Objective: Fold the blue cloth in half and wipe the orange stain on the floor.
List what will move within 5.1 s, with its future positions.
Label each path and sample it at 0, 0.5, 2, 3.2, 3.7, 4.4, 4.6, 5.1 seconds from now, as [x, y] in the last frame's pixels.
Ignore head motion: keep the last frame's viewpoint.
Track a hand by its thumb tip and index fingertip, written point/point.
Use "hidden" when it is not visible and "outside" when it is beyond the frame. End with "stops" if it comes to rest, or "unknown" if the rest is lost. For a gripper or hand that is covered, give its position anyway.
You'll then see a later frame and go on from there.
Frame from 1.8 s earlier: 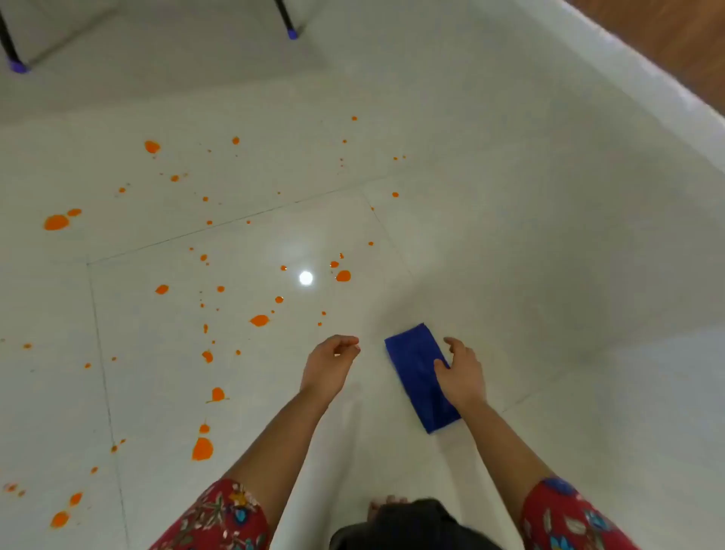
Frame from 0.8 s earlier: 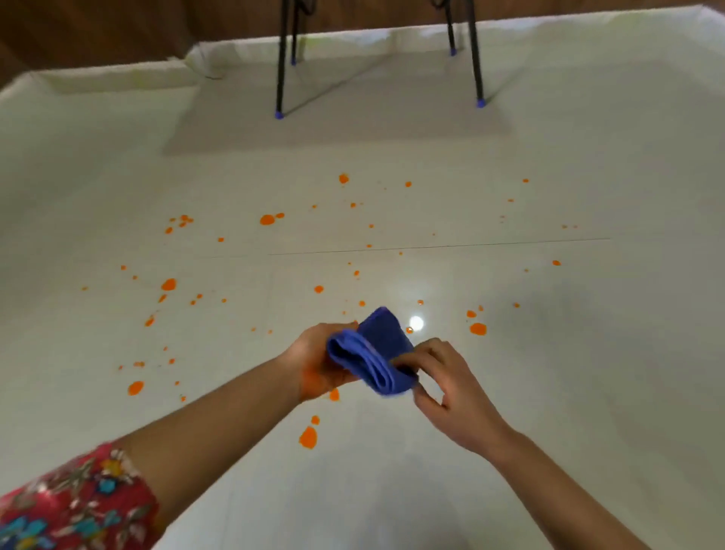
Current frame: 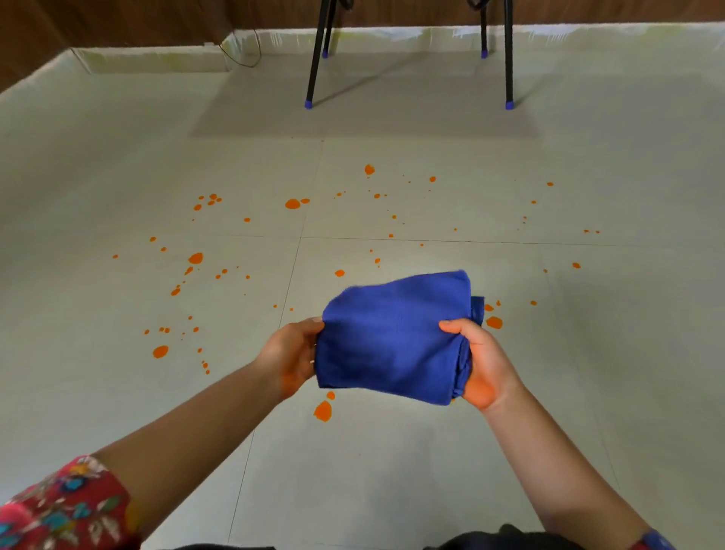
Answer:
blue cloth: [395, 337] [401, 373] [326, 426] [310, 473] [295, 434] [249, 416] [262, 401] [243, 408]
left hand: [324, 324]/[338, 325] [267, 419]/[286, 422] [237, 443]/[197, 412] [186, 455]/[162, 430] [164, 439]/[145, 417] stops
right hand: [431, 326]/[418, 314] [412, 357]/[405, 360] [312, 451]/[298, 414] [318, 500]/[276, 489] [301, 461]/[264, 451] [233, 436]/[216, 408] [251, 418]/[230, 399] [225, 427]/[210, 403]

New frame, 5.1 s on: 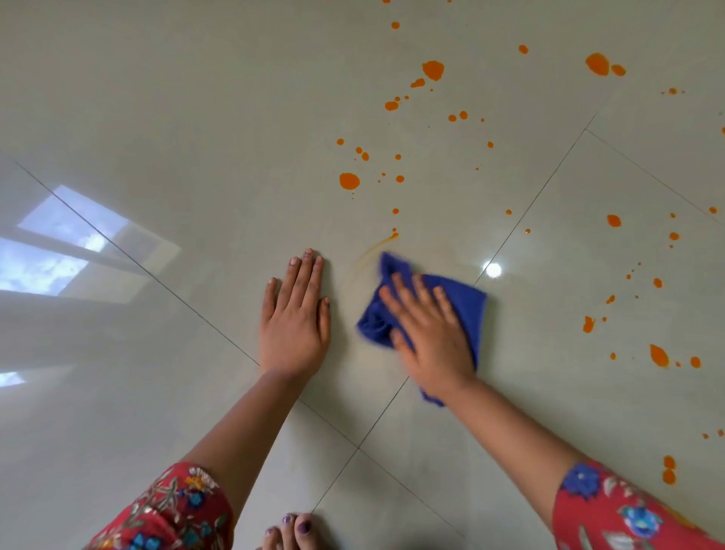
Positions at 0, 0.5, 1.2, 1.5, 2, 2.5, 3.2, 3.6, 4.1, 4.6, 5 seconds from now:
blue cloth: [425, 323] [410, 398] [375, 383] [387, 292] [373, 350] [393, 295] [413, 288] [439, 235] [443, 193] [409, 163] [402, 200]
left hand: [321, 297]/[313, 258] [284, 303]/[285, 267] [254, 314]/[253, 276] [270, 315]/[270, 278] [276, 314]/[278, 279] [292, 214]/[283, 177] [296, 214]/[287, 177] [281, 188]/[275, 162] [274, 179]/[271, 146] stops
right hand: [393, 329]/[385, 287] [398, 421]/[365, 395] [352, 406]/[326, 371] [357, 295]/[354, 259] [345, 348]/[350, 305] [360, 299]/[357, 257] [384, 292]/[384, 252] [410, 239]/[405, 205] [417, 196]/[412, 163] [383, 169]/[371, 137] [375, 208]/[356, 180]

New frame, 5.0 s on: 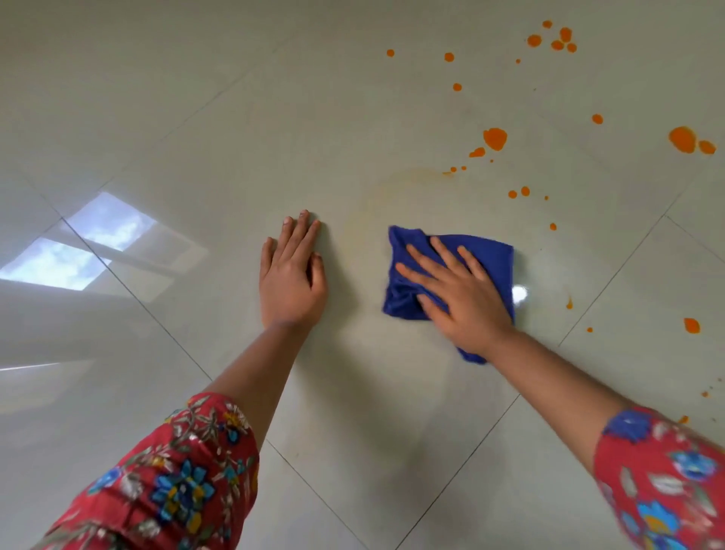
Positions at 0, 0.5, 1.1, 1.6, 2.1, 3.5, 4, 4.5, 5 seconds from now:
blue cloth: [451, 287] [364, 370] [393, 268] [372, 250] [417, 197] [569, 354] [588, 290] [534, 276] [503, 385]
left hand: [312, 256]/[314, 219] [281, 267]/[286, 230] [236, 294]/[238, 261] [313, 273]/[301, 235] [323, 277]/[315, 235] [424, 324]/[384, 273] [422, 322]/[386, 272] [418, 322]/[386, 272] [406, 325]/[393, 277]
right hand: [420, 292]/[402, 259] [342, 394]/[312, 365] [364, 275]/[351, 240] [344, 260]/[322, 231] [386, 192]/[387, 158] [535, 347]/[532, 308] [558, 276]/[566, 242] [498, 270]/[501, 232] [470, 389]/[461, 346]

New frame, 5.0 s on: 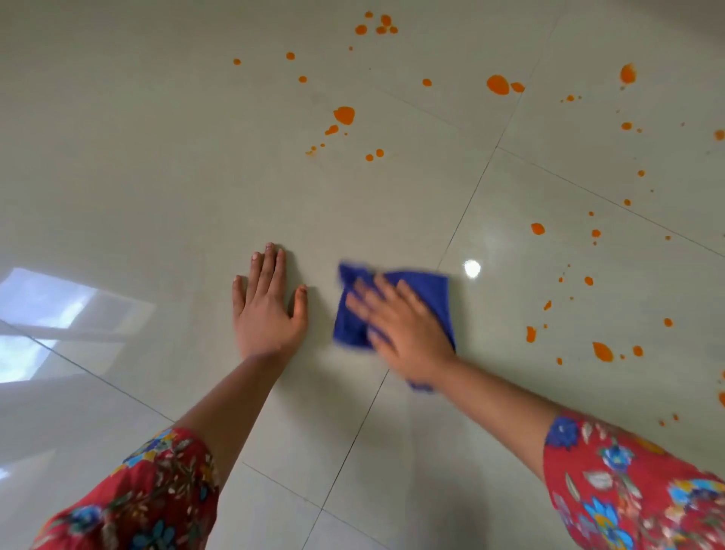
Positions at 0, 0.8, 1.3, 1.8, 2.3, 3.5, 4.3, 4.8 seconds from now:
blue cloth: [395, 318] [441, 407] [632, 428] [667, 514] [635, 451] [600, 318] [607, 326] [550, 360]
left hand: [298, 289]/[277, 251] [357, 351]/[359, 304] [449, 371]/[462, 320] [501, 369]/[492, 324] [509, 382]/[494, 336] [480, 330]/[475, 290] [479, 329]/[477, 290] [494, 301]/[488, 265]
right hand: [370, 330]/[352, 295] [420, 420]/[397, 383] [653, 402]/[628, 377] [633, 496]/[636, 452] [604, 437]/[619, 400] [577, 306]/[587, 276] [573, 313]/[580, 282] [525, 361]/[518, 322]

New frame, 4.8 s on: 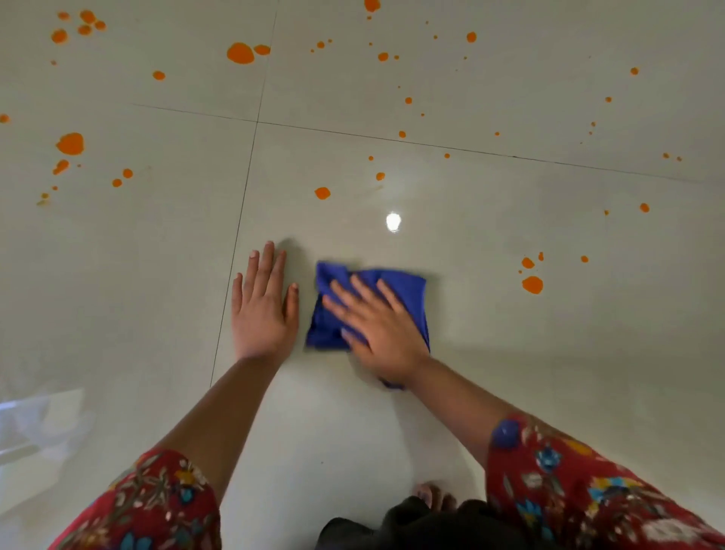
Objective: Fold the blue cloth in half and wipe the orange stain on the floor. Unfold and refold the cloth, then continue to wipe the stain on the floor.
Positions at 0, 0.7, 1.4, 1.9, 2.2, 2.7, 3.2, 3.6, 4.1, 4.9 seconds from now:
blue cloth: [369, 316] [389, 188] [335, 259] [332, 247] [287, 273] [391, 352] [448, 243] [377, 302] [382, 304] [412, 297]
left hand: [290, 286]/[279, 251] [282, 279]/[266, 241] [205, 301]/[185, 265] [205, 302]/[187, 263] [201, 301]/[187, 264] [244, 275]/[237, 238] [330, 286]/[332, 251] [282, 283]/[289, 283] [303, 303]/[313, 262] [372, 246]/[386, 257]
right hand: [345, 328]/[331, 293] [362, 181]/[367, 152] [306, 273]/[293, 244] [306, 256]/[292, 228] [263, 291]/[244, 259] [365, 372]/[345, 336] [422, 241]/[420, 212] [347, 311]/[328, 289] [377, 317]/[367, 317] [515, 174]/[460, 193]

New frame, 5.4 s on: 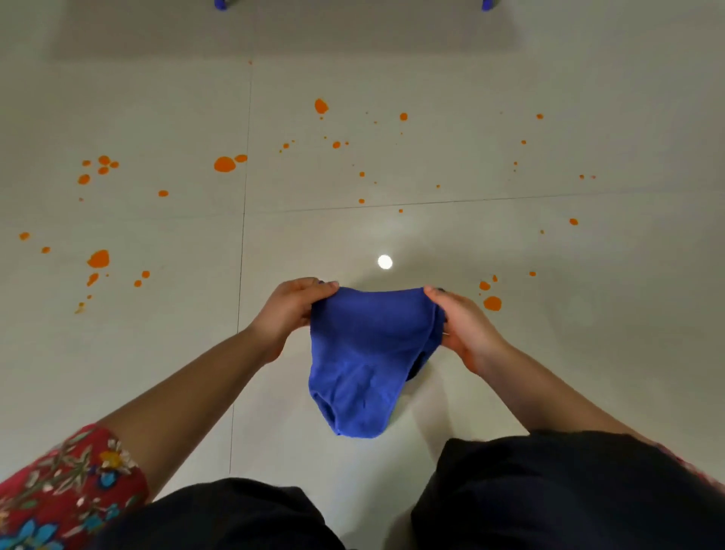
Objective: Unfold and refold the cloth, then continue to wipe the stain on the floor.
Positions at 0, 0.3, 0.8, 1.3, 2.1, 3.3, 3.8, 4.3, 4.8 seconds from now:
blue cloth: [372, 353] [384, 236] [389, 325] [390, 313] [504, 341] [474, 279] [402, 304] [413, 299] [431, 272]
left hand: [339, 288]/[321, 301] [335, 218]/[329, 169] [339, 339]/[349, 337] [328, 314]/[333, 294] [413, 301]/[411, 277] [365, 310]/[361, 285] [322, 323]/[311, 297] [320, 320]/[310, 291] [315, 318]/[308, 292]
right hand: [422, 293]/[413, 295] [443, 208]/[467, 180] [431, 331]/[428, 327] [403, 346]/[387, 331] [473, 327]/[485, 294] [451, 266]/[459, 242] [378, 300]/[369, 274] [389, 298]/[378, 274] [406, 267]/[401, 245]

